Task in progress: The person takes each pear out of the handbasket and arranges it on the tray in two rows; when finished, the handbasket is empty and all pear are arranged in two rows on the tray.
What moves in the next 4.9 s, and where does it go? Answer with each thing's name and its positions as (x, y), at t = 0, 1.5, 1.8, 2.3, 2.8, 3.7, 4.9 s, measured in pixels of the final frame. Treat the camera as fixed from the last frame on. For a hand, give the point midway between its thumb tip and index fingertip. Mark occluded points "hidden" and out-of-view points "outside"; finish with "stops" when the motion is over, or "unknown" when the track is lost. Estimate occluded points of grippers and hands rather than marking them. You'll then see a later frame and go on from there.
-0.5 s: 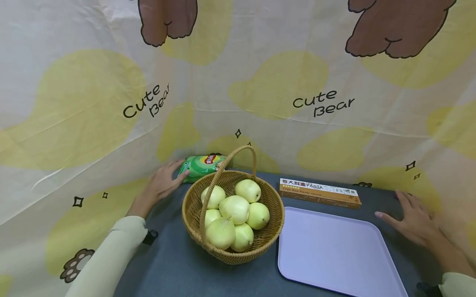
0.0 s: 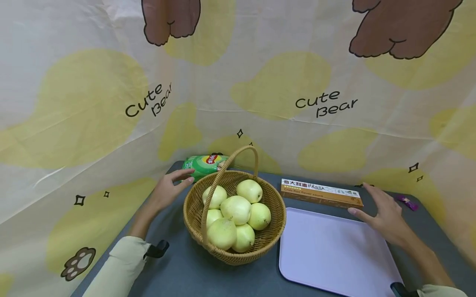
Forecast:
left hand: (191, 174) (195, 184) stops
right hand: (356, 195) (278, 201) (269, 199) (258, 193) (248, 190) (238, 187) (228, 201)

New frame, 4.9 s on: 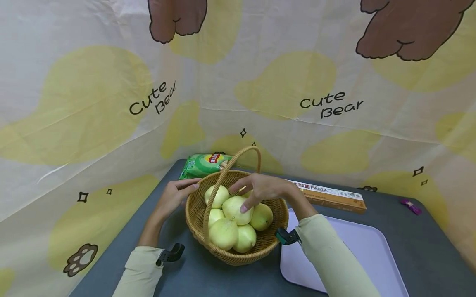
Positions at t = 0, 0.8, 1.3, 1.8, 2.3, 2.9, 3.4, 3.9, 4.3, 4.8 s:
pale green pear: (238, 210) (238, 209) (241, 206) (250, 204) (265, 203) (286, 202) (302, 203) (309, 207) (308, 212) (304, 218)
right hand: (231, 201) (232, 208) (235, 203) (246, 199) (262, 199) (286, 198) (302, 200) (308, 203) (308, 208) (302, 214)

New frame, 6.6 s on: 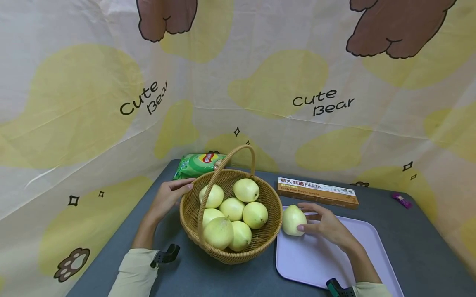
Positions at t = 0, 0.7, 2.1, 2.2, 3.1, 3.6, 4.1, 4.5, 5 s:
right hand: (295, 216) (294, 217) (302, 205) (300, 204) (283, 200) (271, 193) (256, 188) (248, 186) (240, 186)

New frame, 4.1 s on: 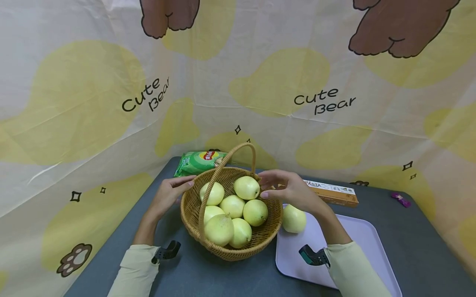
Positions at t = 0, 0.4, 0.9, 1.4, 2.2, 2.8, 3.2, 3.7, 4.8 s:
right hand: (257, 186) (249, 184) (241, 184) (233, 184) (219, 195) (216, 208) (216, 218) (216, 225) (216, 221)

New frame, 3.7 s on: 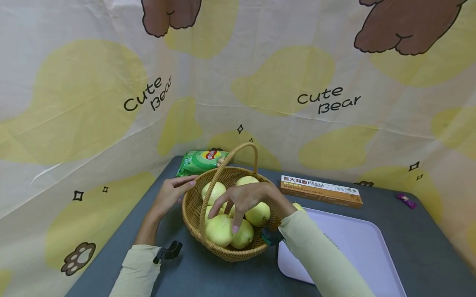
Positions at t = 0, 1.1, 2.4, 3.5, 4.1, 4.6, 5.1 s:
pale green pear: (221, 230) (223, 227) (254, 207) (294, 203) (312, 208) (322, 208) (327, 211)
right hand: (217, 226) (217, 222) (250, 202) (294, 198) (313, 201) (323, 200) (327, 204)

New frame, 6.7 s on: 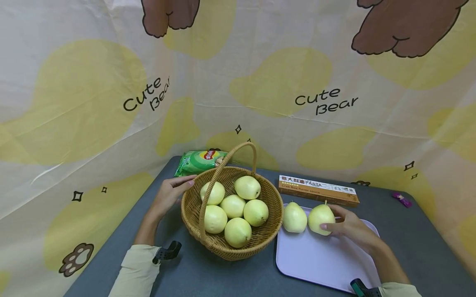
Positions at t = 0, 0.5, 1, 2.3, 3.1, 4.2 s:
right hand: (320, 216) (320, 217) (321, 218) (321, 221) (327, 218) (307, 200)

